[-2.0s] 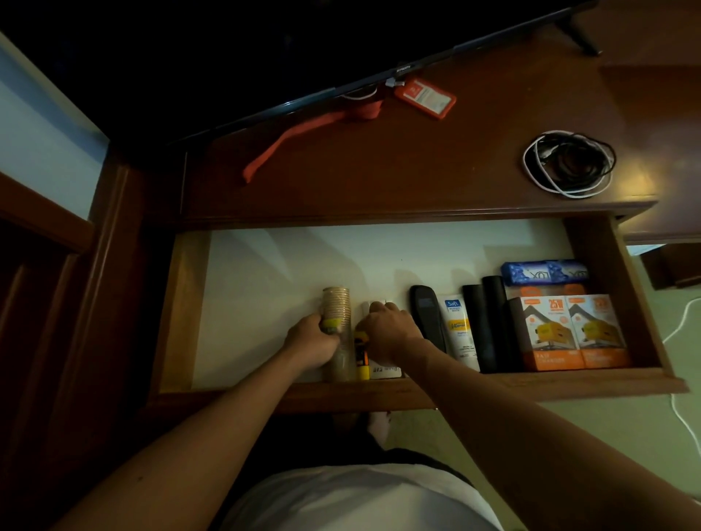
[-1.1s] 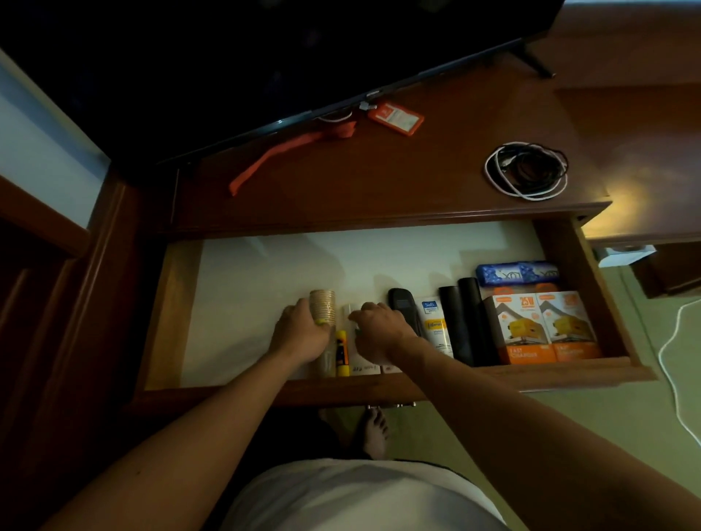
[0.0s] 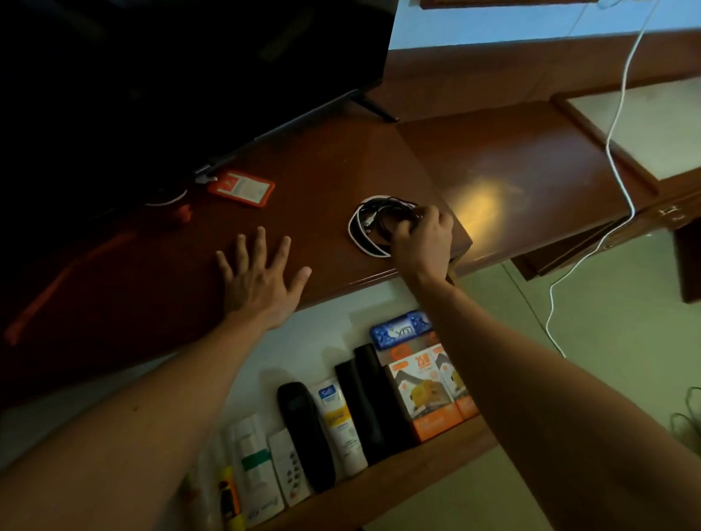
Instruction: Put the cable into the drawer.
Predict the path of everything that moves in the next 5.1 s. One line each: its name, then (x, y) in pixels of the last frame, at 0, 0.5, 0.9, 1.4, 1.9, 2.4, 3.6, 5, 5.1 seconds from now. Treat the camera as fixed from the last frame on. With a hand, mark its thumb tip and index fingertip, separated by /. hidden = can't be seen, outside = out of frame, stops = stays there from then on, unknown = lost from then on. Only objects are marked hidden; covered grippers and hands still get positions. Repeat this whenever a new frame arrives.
coiled black and white cables: (384, 226) (380, 227) (373, 228) (365, 233) (362, 237) (353, 237) (324, 345) (299, 338) (298, 338)
left hand: (306, 265)/(284, 233) (306, 268)/(282, 236) (305, 268)/(282, 236) (305, 267)/(283, 235) (305, 268)/(283, 236) (306, 268)/(282, 236) (250, 290)/(226, 259) stops
right hand: (408, 221)/(414, 218) (395, 221)/(428, 205) (390, 217)/(407, 207) (392, 216)/(396, 210) (369, 215)/(379, 206) (376, 220)/(380, 211) (344, 330)/(343, 320) (268, 363)/(296, 306) (269, 362)/(292, 307)

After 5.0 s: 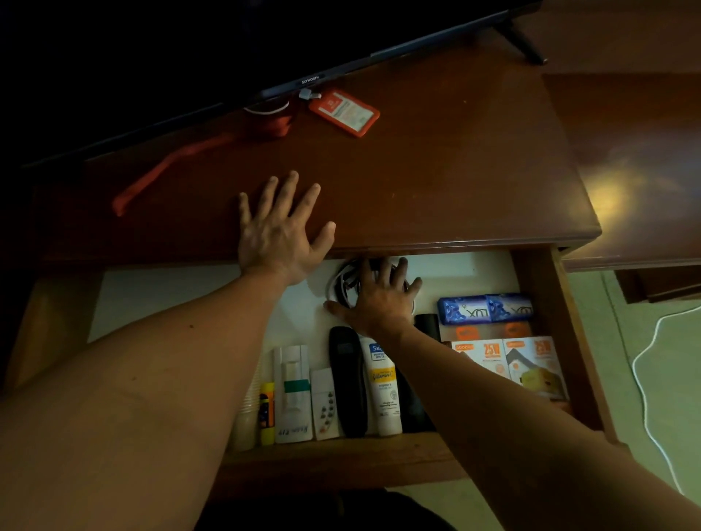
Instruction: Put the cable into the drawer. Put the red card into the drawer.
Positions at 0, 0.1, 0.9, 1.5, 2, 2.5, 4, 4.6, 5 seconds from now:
red card with lanyard: (344, 112) (344, 112) (344, 112) (344, 112) (344, 112) (344, 112) (353, 244) (345, 205) (357, 274)
left hand: (328, 221)/(312, 184) (328, 221)/(312, 183) (329, 222)/(312, 184) (331, 223)/(314, 183) (310, 237)/(302, 195) (294, 224)/(293, 194) (293, 238)/(296, 194) (317, 242)/(320, 271) (332, 227)/(334, 230)
right hand: (327, 301)/(368, 253) (328, 301)/(364, 254) (338, 315)/(355, 260) (338, 314)/(360, 257) (359, 322)/(366, 282) (340, 246)/(348, 210) (376, 253)/(361, 238) (372, 224)/(379, 201) (397, 256)/(367, 247)

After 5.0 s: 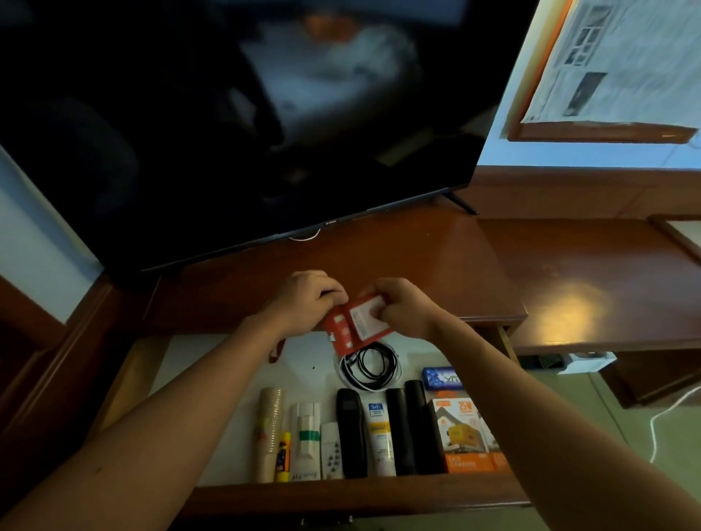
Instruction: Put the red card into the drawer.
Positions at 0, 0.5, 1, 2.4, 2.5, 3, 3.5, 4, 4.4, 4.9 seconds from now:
red card with lanyard: (357, 323) (377, 273) (362, 314) (373, 307) (374, 304) (394, 328) (390, 324) (384, 330) (349, 361) (322, 371)
left hand: (344, 291)/(345, 295) (355, 298)/(363, 309) (346, 292)/(355, 295) (365, 304)/(367, 294) (363, 302)/(362, 295) (374, 324)/(382, 316) (371, 319)/(379, 312) (338, 332)/(322, 297) (293, 314)/(283, 284) (275, 305)/(270, 280)
right hand: (380, 309)/(363, 303) (395, 271)/(399, 256) (381, 303)/(366, 295) (383, 300)/(380, 290) (388, 279)/(378, 293) (382, 310)/(378, 323) (383, 309)/(378, 312) (385, 315)/(390, 314) (351, 342)/(353, 339) (323, 355)/(323, 348)

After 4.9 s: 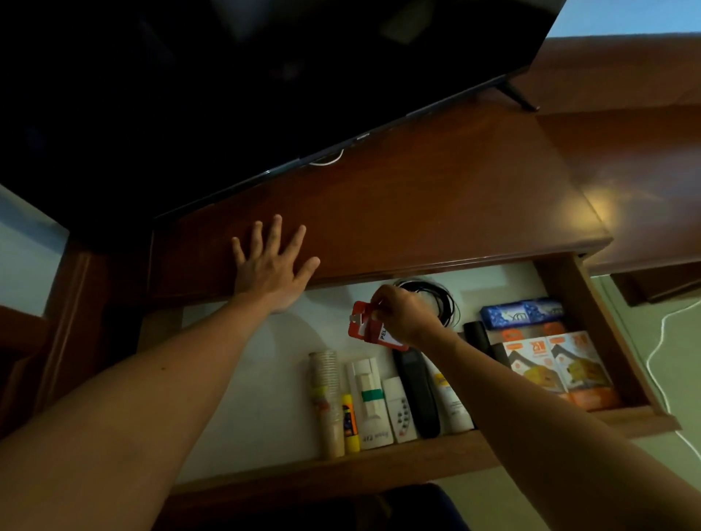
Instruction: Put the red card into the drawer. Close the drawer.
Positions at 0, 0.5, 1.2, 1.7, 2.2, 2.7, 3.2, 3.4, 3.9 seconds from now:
red card with lanyard: (378, 326) (359, 334) (359, 343) (357, 342) (356, 341) (362, 340) stops
left hand: (315, 257)/(299, 224) (315, 257)/(299, 224) (315, 258)/(299, 224) (315, 259)/(299, 224) (316, 258)/(299, 226) (316, 261)/(297, 230) (376, 409)/(360, 366) (387, 469)/(358, 408) (374, 498)/(335, 431)
right hand: (377, 308)/(374, 299) (352, 321)/(351, 315) (356, 330)/(354, 317) (355, 331)/(349, 323) (351, 327)/(350, 320) (385, 332)/(385, 322) (467, 384)/(455, 355) (483, 420)/(472, 377) (490, 477)/(488, 409)

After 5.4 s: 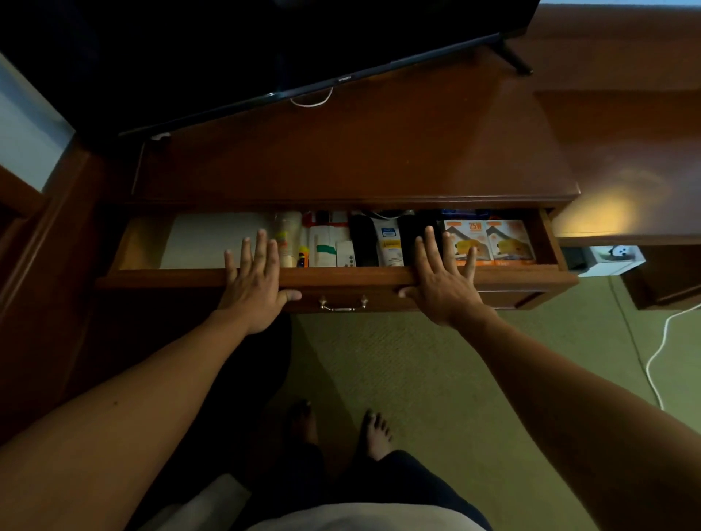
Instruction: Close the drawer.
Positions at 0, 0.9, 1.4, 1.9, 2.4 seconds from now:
wooden drawer: (340, 252) (340, 223) stops
left hand: (303, 291)/(269, 238) (307, 231)/(283, 173) (307, 215)/(283, 166) (306, 215)/(282, 167) (300, 208)/(286, 161)
right hand: (397, 287)/(421, 238) (391, 232)/(409, 169) (392, 220)/(407, 170) (392, 214)/(407, 168) (392, 207)/(402, 164)

